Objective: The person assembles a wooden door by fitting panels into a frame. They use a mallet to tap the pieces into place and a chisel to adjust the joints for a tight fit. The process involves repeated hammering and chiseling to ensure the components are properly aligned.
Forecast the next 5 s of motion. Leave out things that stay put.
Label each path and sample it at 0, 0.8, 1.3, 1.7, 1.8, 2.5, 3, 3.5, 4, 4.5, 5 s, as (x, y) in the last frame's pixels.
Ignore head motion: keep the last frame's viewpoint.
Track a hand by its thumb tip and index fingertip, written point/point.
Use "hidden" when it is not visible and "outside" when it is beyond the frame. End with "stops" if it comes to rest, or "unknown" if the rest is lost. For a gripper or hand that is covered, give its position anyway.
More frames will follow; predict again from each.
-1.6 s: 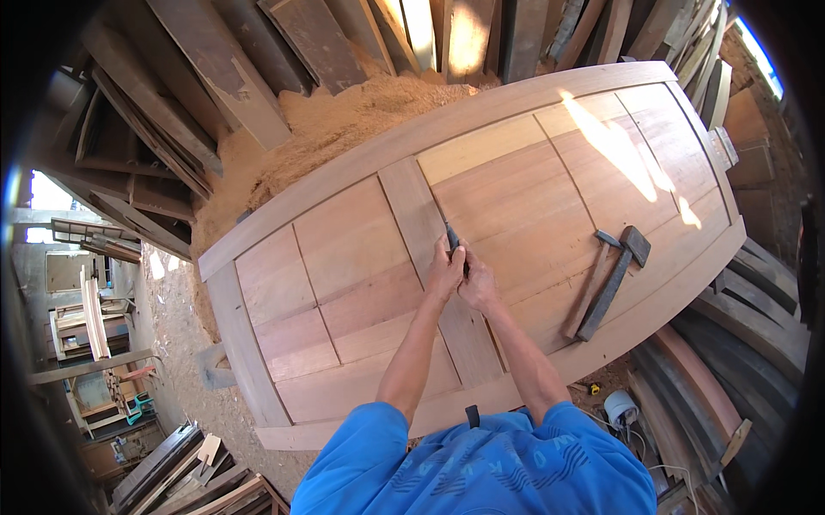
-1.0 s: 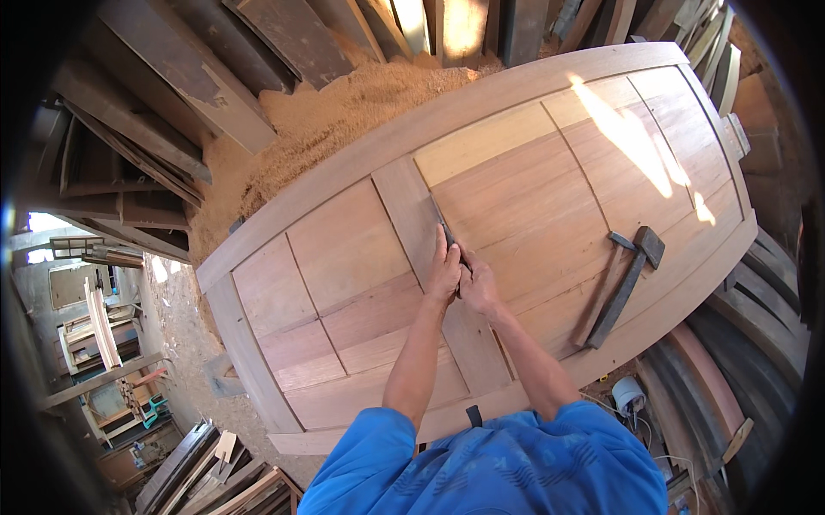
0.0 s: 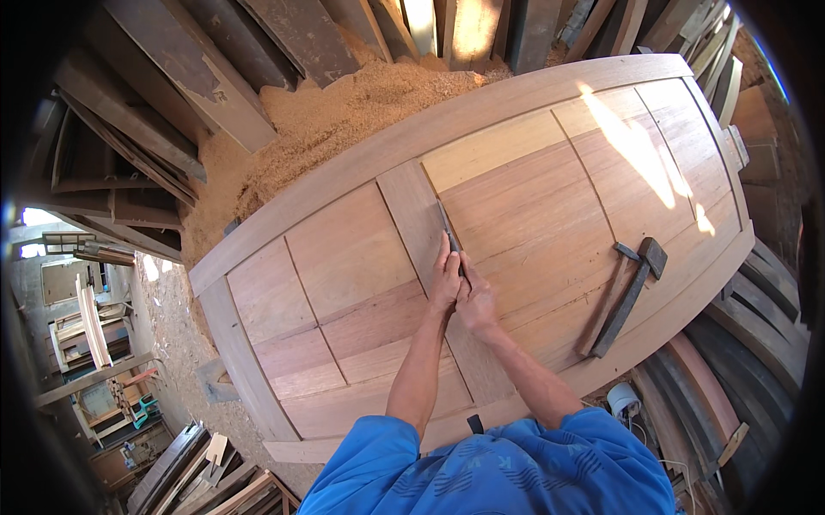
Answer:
metal chisel with dark handle: (450, 234) (363, 285) (362, 310) stops
dark wooden mallet: (633, 291) (633, 291) (639, 286) (459, 308) (444, 311) (404, 311) (479, 285) (487, 277) (489, 276) (567, 324) (591, 430)
left hand: (456, 253)/(447, 233) (385, 303)/(357, 287) (454, 320)/(423, 301) (455, 323)/(431, 303) (452, 327)/(429, 308) (457, 332)/(432, 314) (457, 324)/(431, 302) (456, 324)/(431, 302) (454, 324)/(429, 303) (452, 322)/(425, 301) (487, 321)/(480, 288)
right hand: (464, 277)/(463, 253) (557, 285)/(581, 265) (628, 284)/(639, 284) (456, 315)/(457, 308) (442, 316)/(444, 312) (399, 315)/(404, 317) (469, 297)/(468, 285) (476, 280)/(493, 269) (477, 280)/(492, 267) (554, 329)/(561, 321) (606, 406)/(601, 407)

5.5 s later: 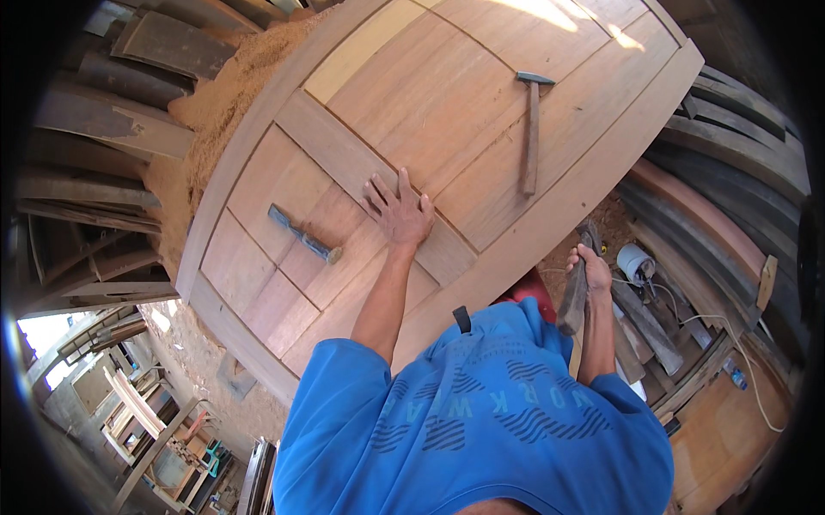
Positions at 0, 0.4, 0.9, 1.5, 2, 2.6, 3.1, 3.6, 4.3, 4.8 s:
dark wooden mallet: (580, 274) (588, 278) (586, 271) (594, 278) (592, 270) (647, 200) (673, 177) (649, 119) (594, 111) (593, 109)
left hand: (424, 199)/(401, 171) (423, 200)/(401, 171) (422, 199)/(400, 171) (422, 201)/(399, 172) (423, 201)/(400, 172) (411, 206)/(387, 181) (424, 216)/(390, 203) (416, 207)/(380, 207) (445, 240)/(405, 252) (351, 237)/(328, 231)
right hand: (583, 245)/(579, 250) (591, 252)/(586, 255) (584, 246)/(579, 252) (596, 254)/(590, 259) (597, 245)/(592, 248) (639, 181)/(633, 187) (659, 159)/(655, 163) (635, 109)/(634, 115) (578, 96)/(581, 103) (581, 96)/(584, 103)

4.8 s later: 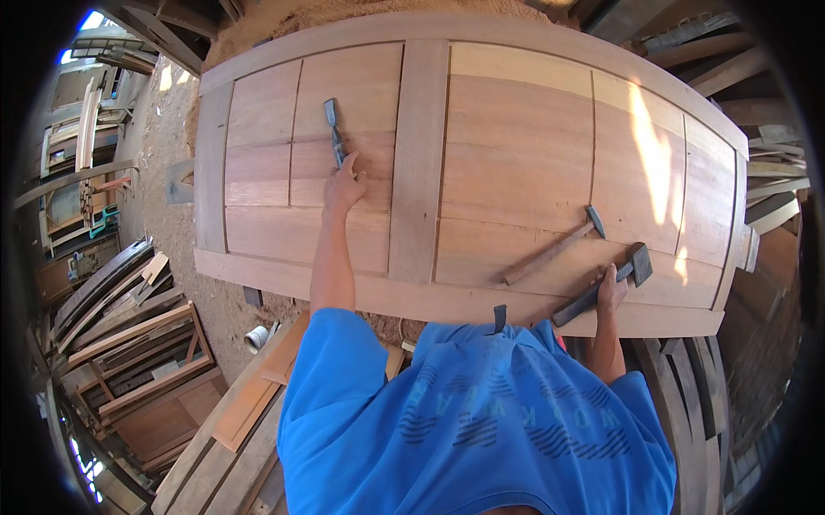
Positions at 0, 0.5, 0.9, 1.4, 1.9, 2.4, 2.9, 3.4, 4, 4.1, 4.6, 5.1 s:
metal chisel with dark handle: (338, 139) (379, 164) (551, 192) (738, 275) (727, 330) (722, 334) (728, 332) (734, 329) stops
dark wooden mallet: (608, 282) (608, 283) (612, 287) (668, 310) stops
left hand: (366, 176)/(355, 153) (398, 168)/(377, 153) (550, 180)/(538, 159) (724, 268)/(731, 260) (699, 346)/(704, 344) (687, 333)/(700, 324) (673, 310)/(689, 295) (693, 287)/(706, 280) (704, 282)/(707, 283) stops
right hand: (613, 263)/(609, 269) (610, 262)/(605, 269) (602, 269)/(597, 276) (662, 306)/(670, 295) (710, 351)/(706, 340) (696, 356)/(698, 341) (700, 353)/(710, 343) (714, 351)/(719, 340) (718, 347)/(721, 337) stops

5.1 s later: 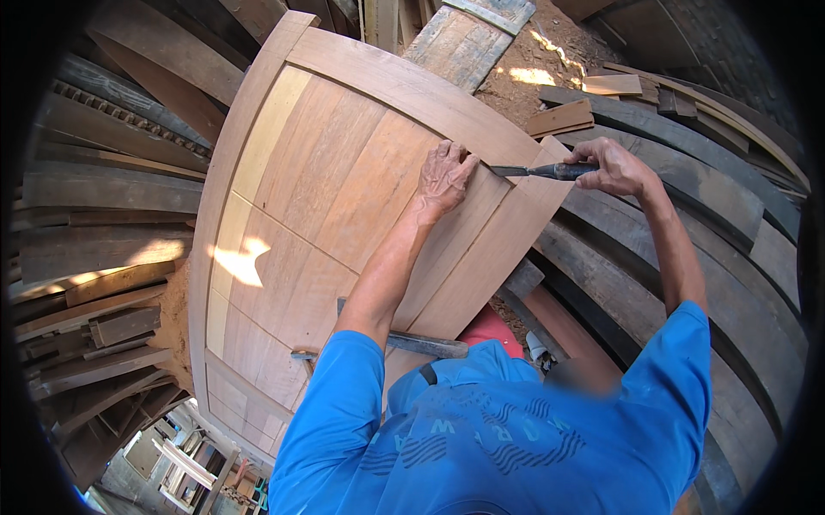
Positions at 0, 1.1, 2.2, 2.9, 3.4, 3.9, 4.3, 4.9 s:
metal chisel with dark handle: (541, 171) (441, 236) (455, 241) (455, 241) (455, 241) (455, 241) (490, 195) (522, 123)
dark wooden mallet: (400, 341) (400, 341) (556, 295) (587, 206) (572, 131) (568, 223) (530, 269) (490, 266)
left hand: (464, 172)/(475, 160) (360, 190)/(324, 180) (358, 191)/(326, 176) (355, 197)/(323, 181) unknown
right hand: (584, 187)/(574, 164) (469, 273)/(475, 253) (562, 259)/(566, 259) (578, 200)/(582, 184) (565, 141)/(559, 127) (559, 217)/(562, 214) (515, 266)/(524, 257) (561, 209)/(566, 200)

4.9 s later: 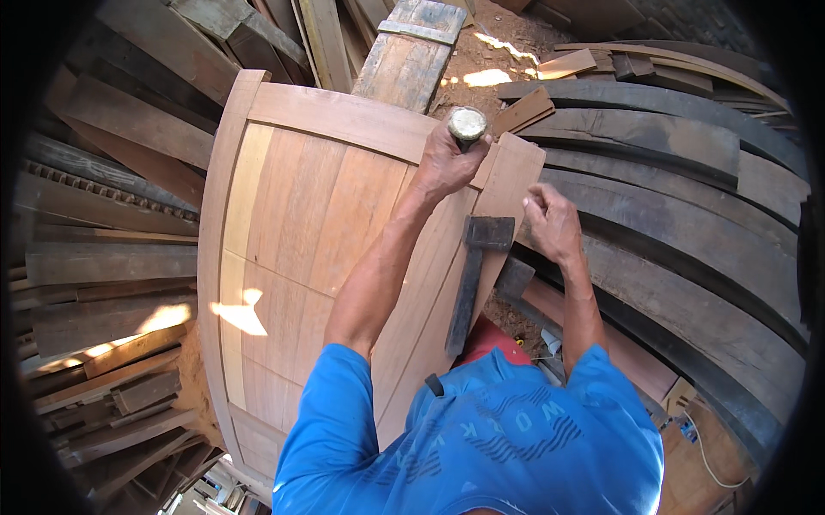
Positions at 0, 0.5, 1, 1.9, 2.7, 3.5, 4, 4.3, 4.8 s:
metal chisel with dark handle: (464, 131) (476, 146) (462, 140) (463, 128) (340, 266) stops
dark wooden mallet: (473, 273) (473, 273) (473, 273) (473, 273) (507, 253) (536, 144) (545, 248) (545, 252) (503, 278)
left hand: (489, 141)/(482, 132) (496, 160)/(492, 143) (491, 136)/(488, 107) (487, 128)/(486, 104) (418, 286)/(399, 246) (446, 295)/(445, 268) (446, 293)/(446, 267) (447, 293)/(448, 267) (403, 327)/(379, 310)
right hand: (528, 202)/(533, 192) (480, 152)/(488, 121) (458, 105)/(460, 96) (469, 103)/(474, 83) (499, 253)/(506, 236) (531, 151)/(537, 141) (538, 229)/(542, 233) (536, 229)/(540, 234) (502, 253)/(504, 248)

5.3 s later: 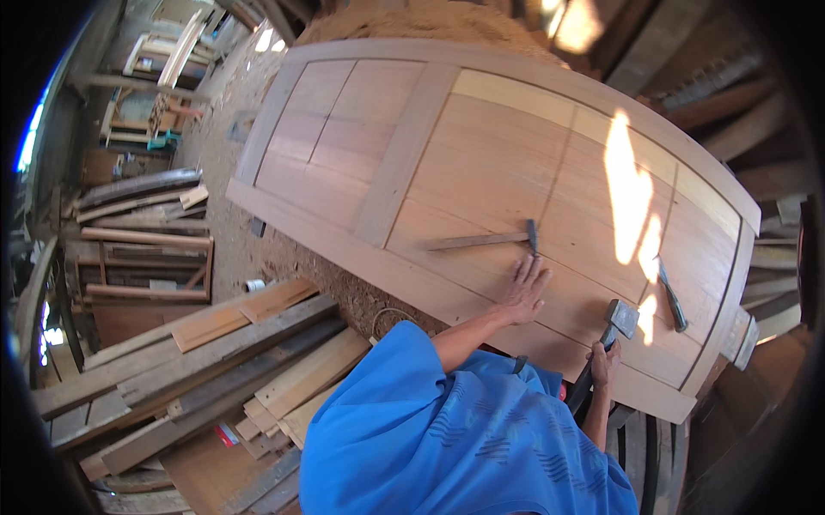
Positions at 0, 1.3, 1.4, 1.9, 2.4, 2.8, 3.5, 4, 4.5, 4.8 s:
dark wooden mallet: (603, 350) (569, 314) (568, 315) (570, 312) (549, 273) (414, 172) (378, 125) (391, 123) stops
left hand: (540, 301)/(547, 270) (440, 236)/(425, 214) (439, 236)/(426, 215) (423, 187)/(408, 166) (423, 191)/(412, 166) (405, 212)/(416, 211) (377, 157)/(377, 151) (388, 156)/(390, 149) stops
right hand: (598, 344)/(600, 344) (573, 308)/(576, 322) (572, 307)/(575, 324) (570, 303)/(575, 320) (565, 267)/(565, 267) (421, 162)/(420, 153) (495, 172)/(519, 160) stops

